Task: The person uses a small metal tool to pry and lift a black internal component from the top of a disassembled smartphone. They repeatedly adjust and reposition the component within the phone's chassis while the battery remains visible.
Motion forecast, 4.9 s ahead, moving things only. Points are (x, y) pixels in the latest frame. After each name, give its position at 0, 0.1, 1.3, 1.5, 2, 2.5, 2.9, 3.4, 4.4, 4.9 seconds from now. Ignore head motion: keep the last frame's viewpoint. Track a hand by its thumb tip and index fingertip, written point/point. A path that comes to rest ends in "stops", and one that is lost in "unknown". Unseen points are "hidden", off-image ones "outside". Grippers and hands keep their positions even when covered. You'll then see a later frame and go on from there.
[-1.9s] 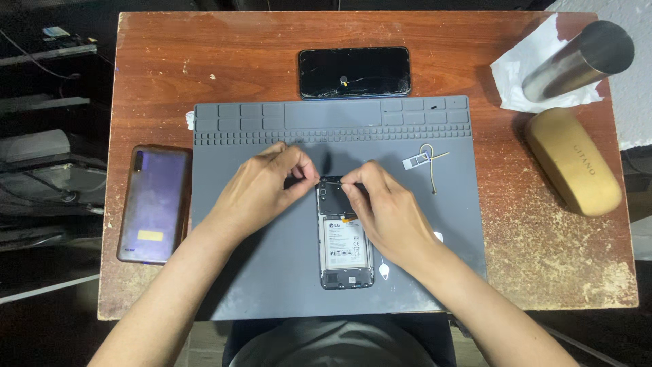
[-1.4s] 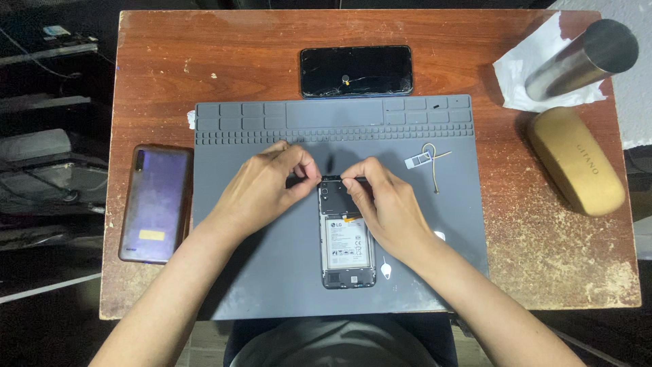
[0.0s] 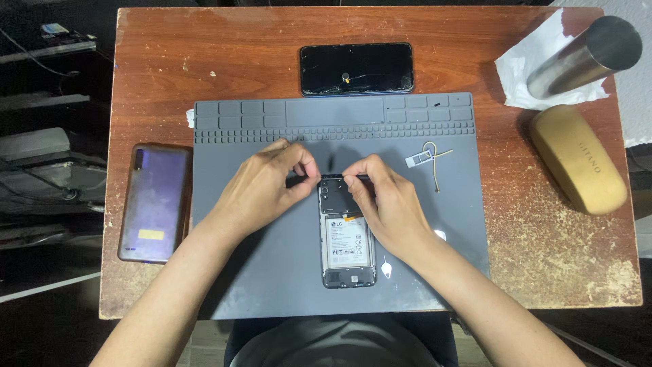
left hand: (310, 184)/(310, 178) (309, 184)/(310, 178) (303, 174)/(305, 168) (308, 170)/(310, 167) (314, 169)/(310, 167) (317, 178)/(312, 177) (318, 178)/(313, 176) (319, 178)/(312, 176) (312, 178)/(309, 174) (311, 182)/(309, 178)

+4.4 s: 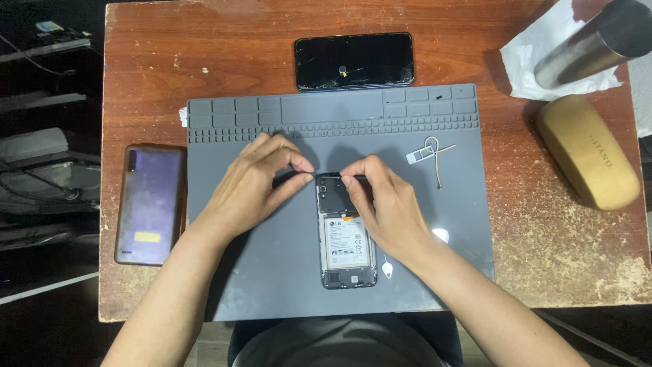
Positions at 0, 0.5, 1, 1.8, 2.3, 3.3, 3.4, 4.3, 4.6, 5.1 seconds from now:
small precision screwdriver: (344, 176) (344, 176) (350, 174) (339, 194) (335, 197) (354, 179) (352, 181) (381, 255) (383, 260) (387, 256)
left hand: (309, 177)/(305, 173) (309, 181)/(306, 176) (310, 178)/(309, 171) (306, 174)/(300, 175) (306, 175)/(300, 176) (307, 183)/(304, 181) (307, 183)/(304, 181) (331, 275)/(315, 226) (337, 274)/(319, 223) (337, 235)/(327, 200)
right hand: (346, 176)/(347, 175) (345, 176)/(346, 175) (352, 179)/(352, 174) (340, 196)/(333, 194) (337, 200)/(330, 198) (357, 181)/(350, 179) (358, 184)/(353, 181) (387, 269)/(388, 256) stops

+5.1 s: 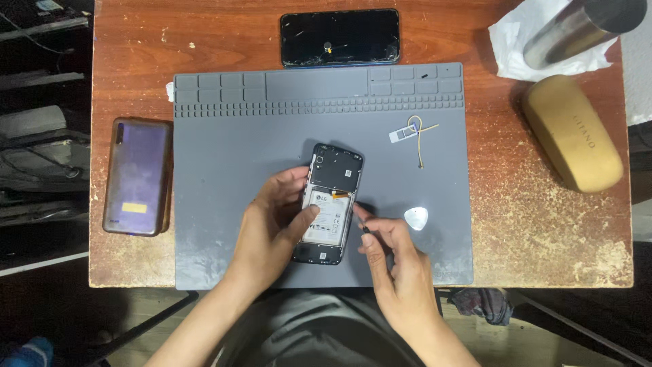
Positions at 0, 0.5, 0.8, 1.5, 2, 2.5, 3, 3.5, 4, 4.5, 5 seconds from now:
disassembled LG smartphone: (328, 204) (315, 173) (320, 176) (303, 213) (312, 214) (328, 217) stops
small precision screwdriver: (365, 229) (395, 227) (394, 233) (369, 239) (364, 243) (366, 239) (358, 236) (374, 233) (351, 267) (355, 264) (341, 206)
left hand: (316, 207)/(308, 173) (299, 188)/(308, 150) (306, 187)/(315, 152) (287, 220)/(274, 189) (294, 221)/(284, 192) (308, 232)/(300, 194) (299, 231)/(300, 199) (271, 173)/(277, 157) (296, 158)/(292, 158) (293, 155)/(285, 160) (292, 170)/(286, 172)
right hand: (367, 241)/(369, 233) (397, 238)/(399, 234) (397, 244)/(395, 240) (371, 250)/(374, 242) (366, 251)/(376, 247) (368, 247)/(379, 237) (358, 244)/(365, 238) (370, 239)/(379, 232) (355, 276)/(355, 267) (357, 273)/(359, 263) (347, 215)/(351, 206)

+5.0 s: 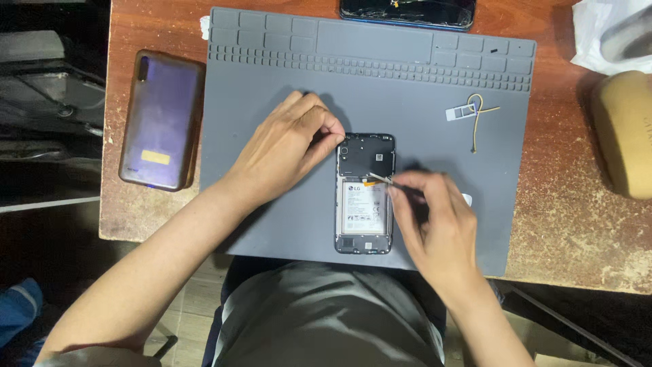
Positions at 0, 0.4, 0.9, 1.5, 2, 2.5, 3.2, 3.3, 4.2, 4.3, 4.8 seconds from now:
small precision screwdriver: (390, 182) (378, 144) (373, 146) (369, 145) (369, 145) (370, 146) (387, 130) (389, 132) (355, 126) stops
right hand: (397, 193)/(401, 183) (386, 146)/(384, 143) (373, 148)/(373, 148) (370, 144)/(366, 147) (372, 145)/(367, 148) (372, 144)/(368, 148) (389, 142)/(398, 135) (394, 138)/(394, 132) (360, 126)/(353, 127) stops

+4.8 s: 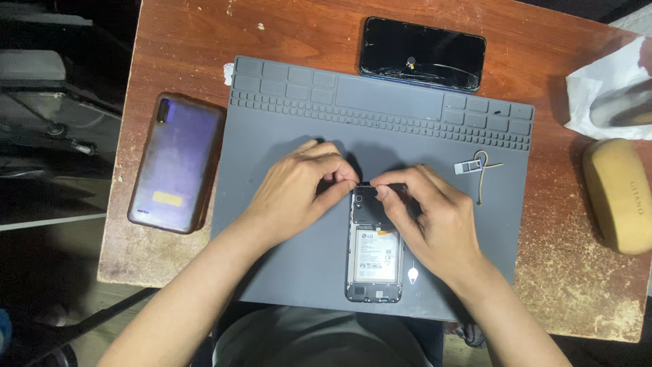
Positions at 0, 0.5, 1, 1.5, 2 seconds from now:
small precision screwdriver: (375, 185) (368, 185) (360, 185) (363, 185) (356, 186)
right hand: (383, 186)/(375, 186) (374, 187)/(371, 182) (371, 187)/(390, 182) (382, 193)/(388, 202) (361, 187)/(382, 193)

